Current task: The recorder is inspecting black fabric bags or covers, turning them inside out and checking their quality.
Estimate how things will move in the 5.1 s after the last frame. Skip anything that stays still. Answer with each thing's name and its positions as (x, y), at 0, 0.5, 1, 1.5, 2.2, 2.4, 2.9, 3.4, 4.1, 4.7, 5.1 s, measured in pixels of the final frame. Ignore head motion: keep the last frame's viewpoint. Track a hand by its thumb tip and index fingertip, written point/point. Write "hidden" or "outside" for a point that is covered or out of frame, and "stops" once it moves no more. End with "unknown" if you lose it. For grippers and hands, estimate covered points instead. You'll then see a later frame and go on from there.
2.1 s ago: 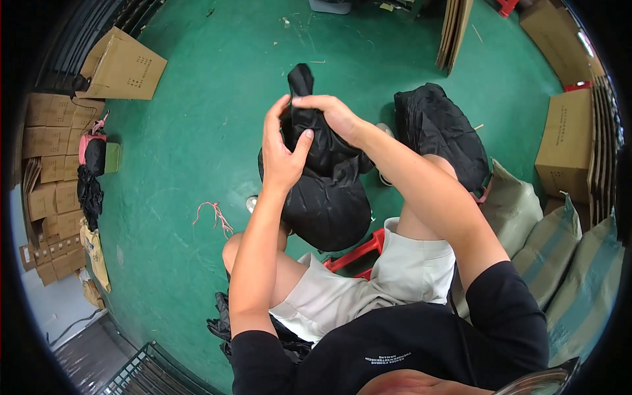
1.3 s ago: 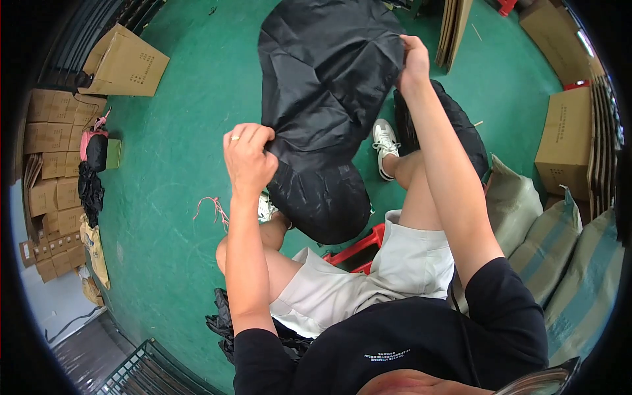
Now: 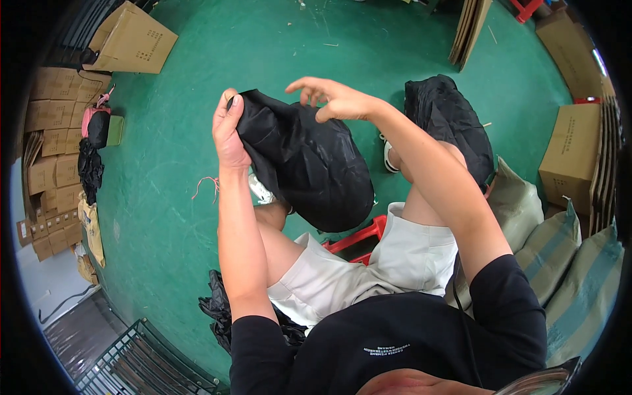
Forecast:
black fabric cover: (275, 138) (276, 148) (286, 111) (297, 114) (293, 119) (293, 127) (303, 130) (307, 116) (308, 134) (295, 115) (284, 119)
left hand: (234, 98)/(239, 99) (208, 106)/(229, 95) (233, 103)/(246, 94) (211, 110)/(241, 102) (196, 117)/(232, 106) (205, 117)/(238, 110) (214, 107)/(237, 101) (231, 116)/(249, 89) (252, 147)/(252, 136) (233, 138)/(236, 126) (228, 133)/(234, 117)
right hand: (320, 124)/(290, 97) (329, 166)/(295, 151) (334, 63)/(331, 59) (338, 79)/(333, 82) (335, 65)/(326, 75) (328, 83)/(324, 84) (389, 105)/(320, 100) (368, 48)/(328, 62) (331, 87)/(322, 95) (375, 56)/(339, 71) (337, 70)/(322, 73)

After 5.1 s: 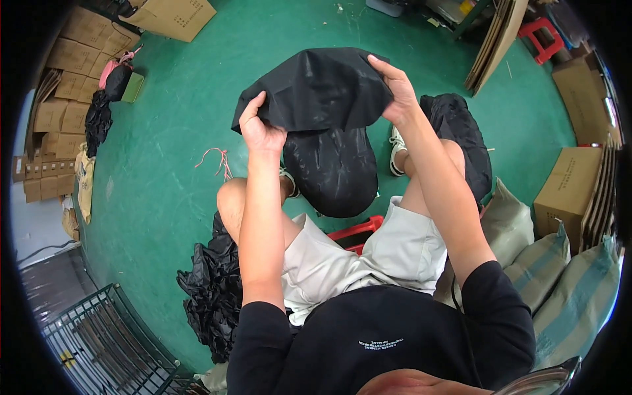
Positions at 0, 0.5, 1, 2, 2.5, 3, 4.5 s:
black fabric cover: (316, 91) (312, 53) (318, 137) (329, 143) (325, 149) (326, 149) (330, 147)
left hand: (261, 93)/(269, 81) (243, 50)/(266, 40) (284, 153)/(287, 161) (326, 173)/(324, 178) (302, 188)/(304, 194) (318, 190)/(319, 201) (307, 139)/(291, 123)
right hand: (372, 59)/(359, 59) (373, 23)/(362, 21) (351, 128)/(355, 135) (375, 152)/(377, 154) (363, 185)/(363, 190) (363, 146)/(370, 134) (337, 162)/(339, 139)

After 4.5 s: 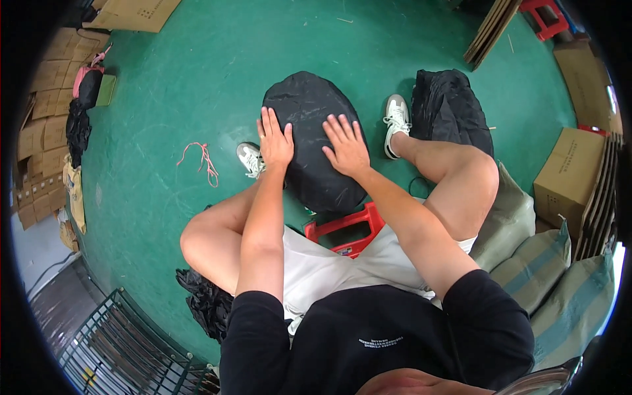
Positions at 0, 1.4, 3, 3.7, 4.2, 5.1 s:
left hand: (291, 126)/(271, 110) (330, 183)/(327, 189) (275, 256)/(269, 257) (277, 260)/(274, 263) (269, 254)/(266, 255) (224, 47)/(222, 36)
right hand: (326, 151)/(327, 125) (451, 101)/(454, 91) (440, 134)/(449, 146) (450, 131)/(457, 141) (427, 137)/(435, 135) (392, 101)/(399, 89)

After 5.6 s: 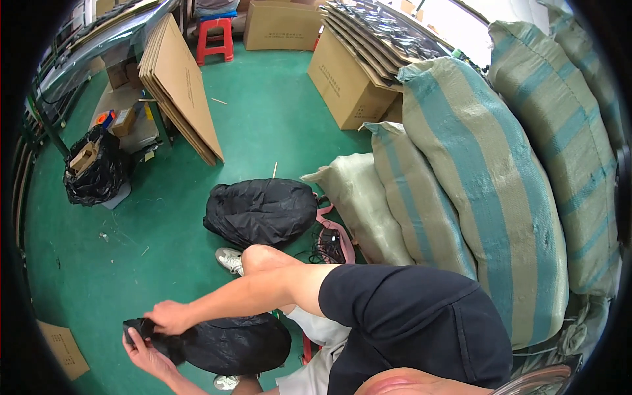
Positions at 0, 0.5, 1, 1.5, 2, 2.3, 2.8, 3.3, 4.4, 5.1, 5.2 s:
black fabric cover: (153, 336) (130, 320) (149, 308) (139, 306) (156, 318) hidden hidden hidden (162, 338) (175, 371) (169, 358)
left hand: (130, 331)/(130, 328) (114, 341)/(114, 335) (130, 327)/(131, 319) (156, 305)/(123, 312) (145, 332)/(149, 321) (154, 276)/(157, 268) (158, 246)/(161, 237) (148, 246)/(148, 236) (157, 348)/(151, 341) (148, 369)/(152, 366) (139, 368)/(143, 366)
right hand: (157, 331)/(152, 320) (125, 336)/(137, 338) (130, 323)/(131, 323) (139, 280)/(127, 291) (153, 339)/(156, 340) (176, 380)/(187, 376) (144, 334)/(154, 338) (131, 321)/(136, 323) (139, 329)/(144, 334) (168, 343)/(164, 345) (151, 323)/(150, 321)

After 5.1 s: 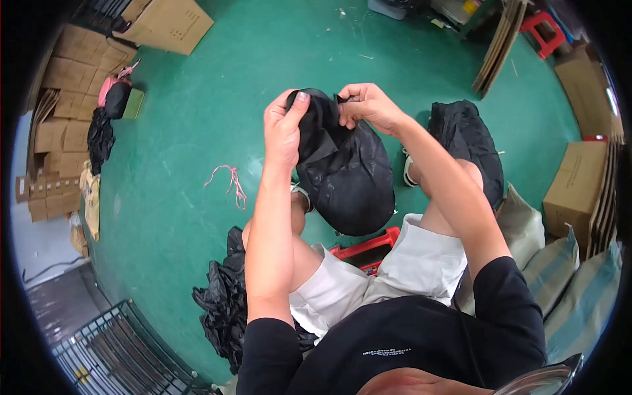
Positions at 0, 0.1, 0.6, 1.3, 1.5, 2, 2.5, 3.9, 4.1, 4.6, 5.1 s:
black fabric cover: (316, 126) (325, 116) (366, 71) (332, 94) (322, 81) (346, 86) (358, 99) (371, 110) (374, 113) (337, 89) (349, 65)
left hand: (305, 93)/(313, 97) (296, 82)/(300, 86) (379, 102)/(373, 102) (307, 90)/(329, 77) (294, 88)/(310, 75) (331, 95)/(336, 81) (334, 76)/(331, 72) (352, 100)/(365, 111) (357, 122)/(373, 104) (297, 86)/(288, 89) (249, 77)/(249, 103)
right hand: (346, 110)/(336, 106) (352, 85)/(351, 83) (414, 56)/(400, 50) (374, 135)/(379, 120) (360, 93)/(357, 90) (353, 72)/(346, 68) (375, 72)/(355, 74) (378, 72)/(363, 63) (374, 74)/(359, 66) (387, 80)/(389, 74) (428, 51)/(426, 53)

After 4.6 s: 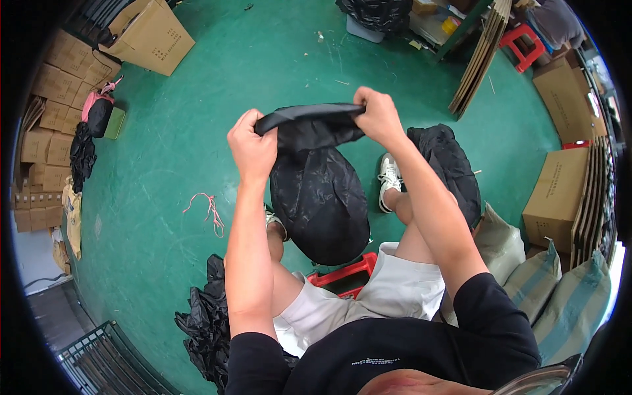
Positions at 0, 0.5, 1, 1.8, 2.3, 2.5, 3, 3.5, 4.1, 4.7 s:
black fabric cover: (311, 124) (323, 99) (328, 124) (318, 160) (322, 177) (328, 161) (323, 142) (318, 155) (338, 139) (338, 129)
left hand: (271, 124)/(262, 127) (224, 115)/(225, 142) (352, 158)/(325, 118) (271, 149)/(287, 132) (289, 155)/(298, 138) (274, 146)/(277, 130) (265, 130)/(265, 124) (229, 115)/(260, 114) (238, 144)/(266, 118) (258, 135)/(271, 112)
right hand: (361, 113)/(363, 107) (402, 81)/(401, 83) (325, 121)/(332, 125) (365, 96)/(349, 96) (337, 143)/(330, 140) (344, 134)/(343, 122) (349, 113)/(344, 112) (381, 152)/(345, 143) (404, 88)/(389, 82) (412, 102)/(382, 86)

